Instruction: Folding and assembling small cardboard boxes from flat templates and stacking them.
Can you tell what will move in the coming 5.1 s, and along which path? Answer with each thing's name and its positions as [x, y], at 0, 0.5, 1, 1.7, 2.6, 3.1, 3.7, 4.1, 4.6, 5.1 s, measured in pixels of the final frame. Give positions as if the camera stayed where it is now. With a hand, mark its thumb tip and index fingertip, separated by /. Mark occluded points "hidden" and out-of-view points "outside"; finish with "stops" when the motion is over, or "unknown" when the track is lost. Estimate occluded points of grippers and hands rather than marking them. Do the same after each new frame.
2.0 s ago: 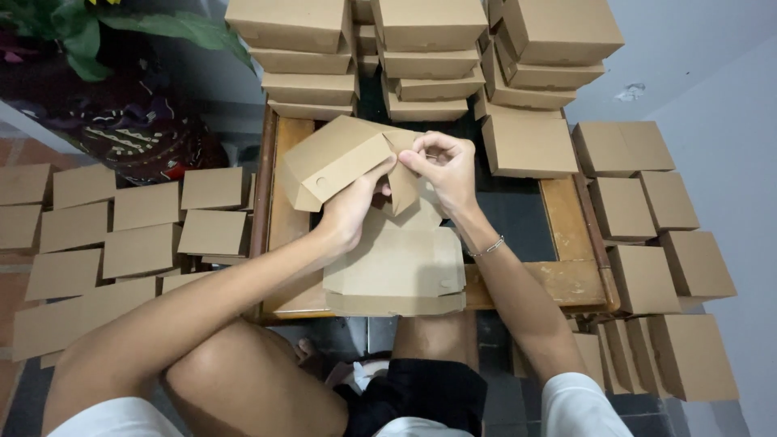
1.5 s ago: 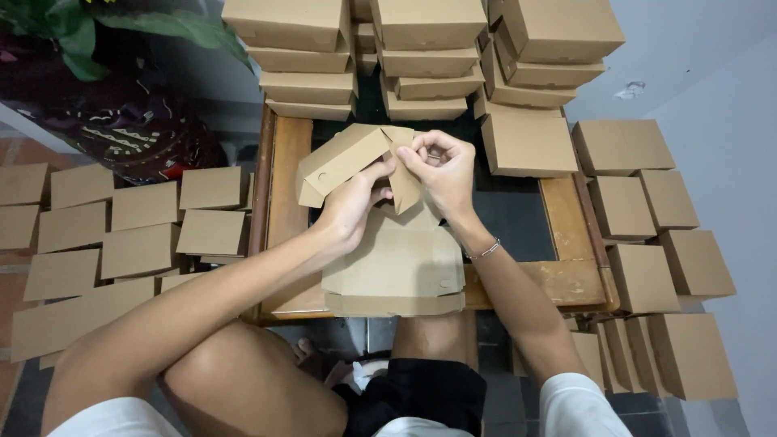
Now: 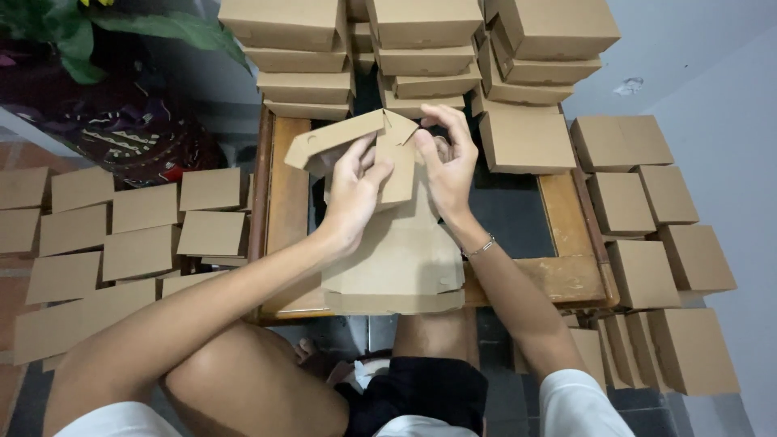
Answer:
partly folded brown cardboard box: [364, 152] [357, 165] [357, 166] [357, 166] [356, 167] [368, 153] [389, 160] [393, 166] [384, 167] [378, 173]
left hand: [389, 163]/[375, 130] [381, 165]/[384, 131] [382, 165]/[381, 137] [383, 166]/[386, 144] [389, 164]/[385, 139] [407, 202]/[409, 194] [395, 221]/[390, 225] [368, 203]/[370, 204] [347, 180]/[355, 182] [339, 186]/[372, 154]
right hand: [416, 127]/[421, 106] [405, 142]/[398, 125] [395, 150]/[397, 130] [390, 152]/[396, 139] [393, 144]/[393, 141] [442, 114]/[402, 131] [434, 117]/[405, 127] [446, 117]/[416, 122] [423, 117]/[405, 120] [417, 130]/[402, 123]

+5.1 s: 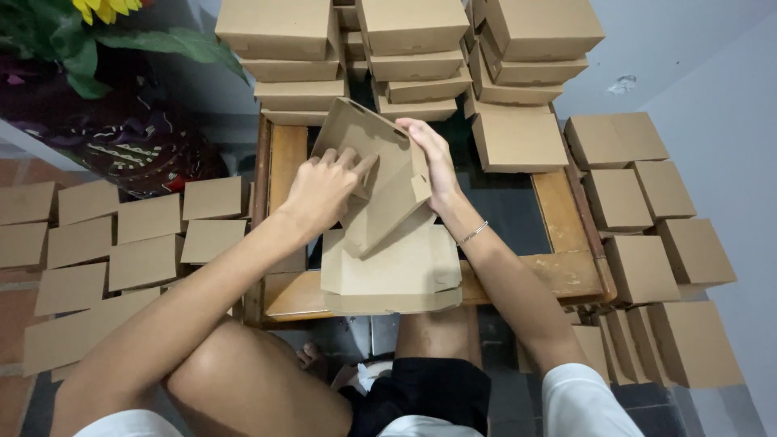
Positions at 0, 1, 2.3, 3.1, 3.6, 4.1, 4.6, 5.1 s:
partly folded brown cardboard box: [374, 174] [353, 175] [329, 124] [338, 138] [342, 153] [342, 166] [346, 172] [345, 176]
left hand: [336, 188]/[367, 155] [321, 112]/[371, 133] [373, 145]/[369, 171] [366, 133]/[369, 152] [357, 136]/[360, 134] [356, 133]/[361, 132] [355, 139]/[359, 141] [353, 141]/[358, 153]
right hand: [411, 130]/[397, 124] [373, 171]/[387, 129] [378, 156]/[389, 138] [376, 166]/[387, 124] [386, 155]/[385, 129] [399, 142]/[387, 129] [403, 138]/[386, 129] [401, 142]/[390, 134]

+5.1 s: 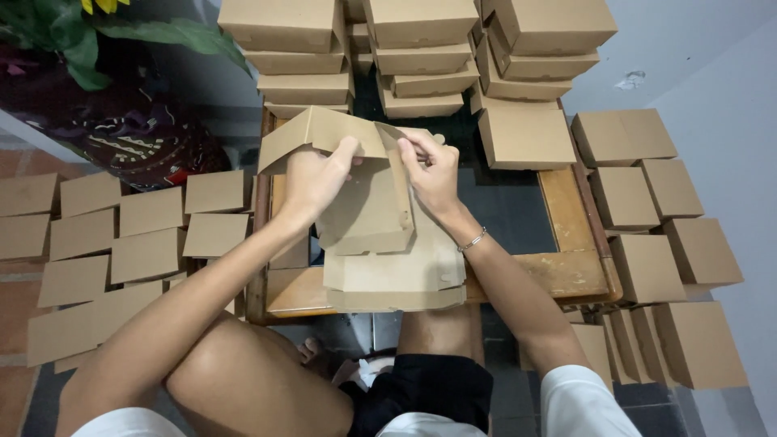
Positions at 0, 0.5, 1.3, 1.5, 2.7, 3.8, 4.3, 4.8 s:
partly folded brown cardboard box: [348, 174] [354, 164] [342, 140] [341, 140] [353, 137] [371, 168] [362, 174] [360, 176]
left hand: [356, 138]/[361, 151] [377, 142]/[379, 141] [367, 147]/[370, 147] [368, 144]/[372, 150] [365, 132]/[371, 132] [373, 140]/[381, 141] [370, 143]/[380, 148] [372, 143]/[389, 150]
right hand: [405, 140]/[393, 132] [402, 154]/[398, 146] [380, 152]/[392, 140] [379, 152]/[393, 144] [399, 136]/[406, 122] [410, 160]/[411, 113] [397, 153]/[394, 121] [391, 158]/[388, 133]

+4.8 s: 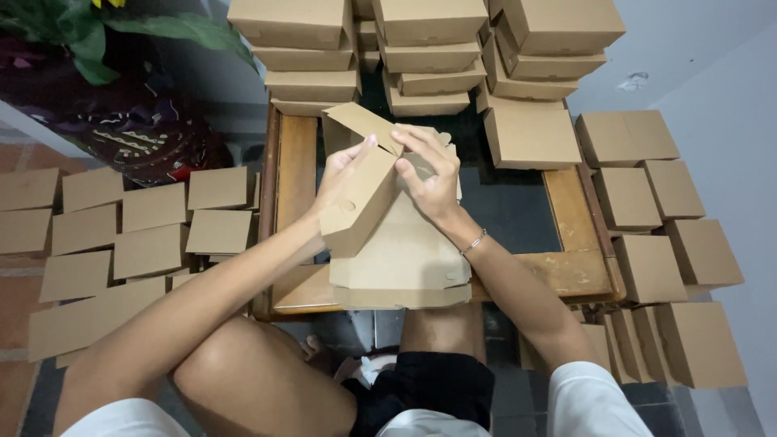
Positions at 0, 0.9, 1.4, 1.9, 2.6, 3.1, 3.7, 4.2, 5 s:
partly folded brown cardboard box: [362, 174] [359, 173] [328, 135] [309, 154] [324, 162] [333, 162] [323, 146] [314, 143] [299, 167]
left hand: [374, 140]/[391, 148] [366, 130]/[360, 108] [374, 141]/[374, 122] [365, 181]/[388, 144] [375, 185]/[377, 166] [383, 163]/[383, 154] [379, 158]/[373, 167] [369, 162]/[372, 155] [360, 166]/[358, 165]
right hand: [394, 156]/[390, 130] [389, 164]/[385, 143] [395, 177]/[391, 142] [392, 149]/[401, 136] [413, 129]/[415, 123] [388, 146]/[395, 137] [392, 145]/[393, 135] [386, 156]/[390, 143] [382, 153]/[375, 140]

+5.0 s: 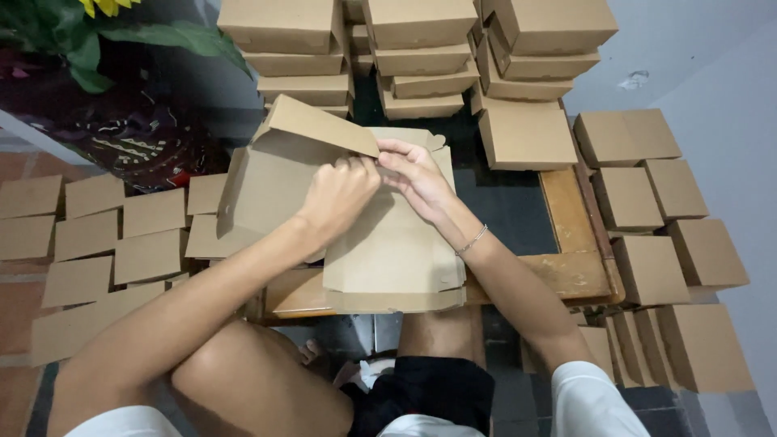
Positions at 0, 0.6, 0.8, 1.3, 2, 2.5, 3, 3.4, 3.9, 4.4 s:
partly folded brown cardboard box: [297, 170] [334, 169] [351, 155] [385, 194] [377, 195] [377, 195] [377, 190] [377, 203] [369, 210] [364, 215]
left hand: [358, 168]/[356, 167] [402, 172]/[383, 182] [404, 158]/[391, 182] [393, 146]/[399, 165] [392, 154]/[392, 155] [390, 151]/[392, 154] [396, 165]/[390, 137] [391, 165]/[397, 141] [381, 170]/[392, 149] [377, 177]/[391, 162]
right hand: [379, 155]/[373, 142] [393, 157]/[412, 157] [402, 156]/[419, 155] [403, 151]/[409, 150] [398, 144]/[407, 143] [399, 140]/[409, 140] [397, 143]/[405, 141] [408, 130]/[405, 121] [397, 150]/[397, 139] [386, 164]/[389, 150]

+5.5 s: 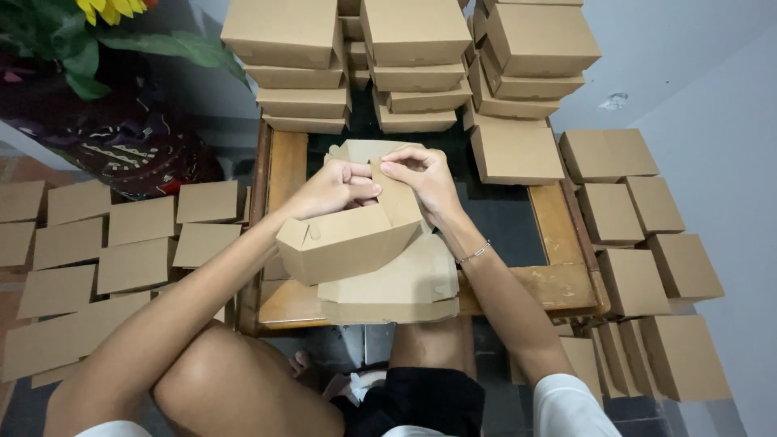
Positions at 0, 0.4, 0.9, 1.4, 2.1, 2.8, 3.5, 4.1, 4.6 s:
partly folded brown cardboard box: [358, 223] [359, 221] [354, 232] [361, 197] [326, 150] [334, 163] [326, 177] stops
left hand: [373, 190]/[384, 186] [367, 171]/[368, 206] [336, 241]/[347, 243] [378, 203]/[365, 214] [377, 165]/[368, 167] [396, 173]/[388, 163] [388, 171]/[394, 170] [381, 167]/[388, 162] [380, 167]/[385, 163]
right hand: [378, 170]/[380, 159] [389, 153]/[391, 149] [400, 146]/[395, 148] [417, 138]/[401, 140] [360, 209]/[381, 157] [388, 159]/[388, 151] [391, 157]/[385, 152] [383, 161]/[383, 155] [392, 154]/[387, 154]

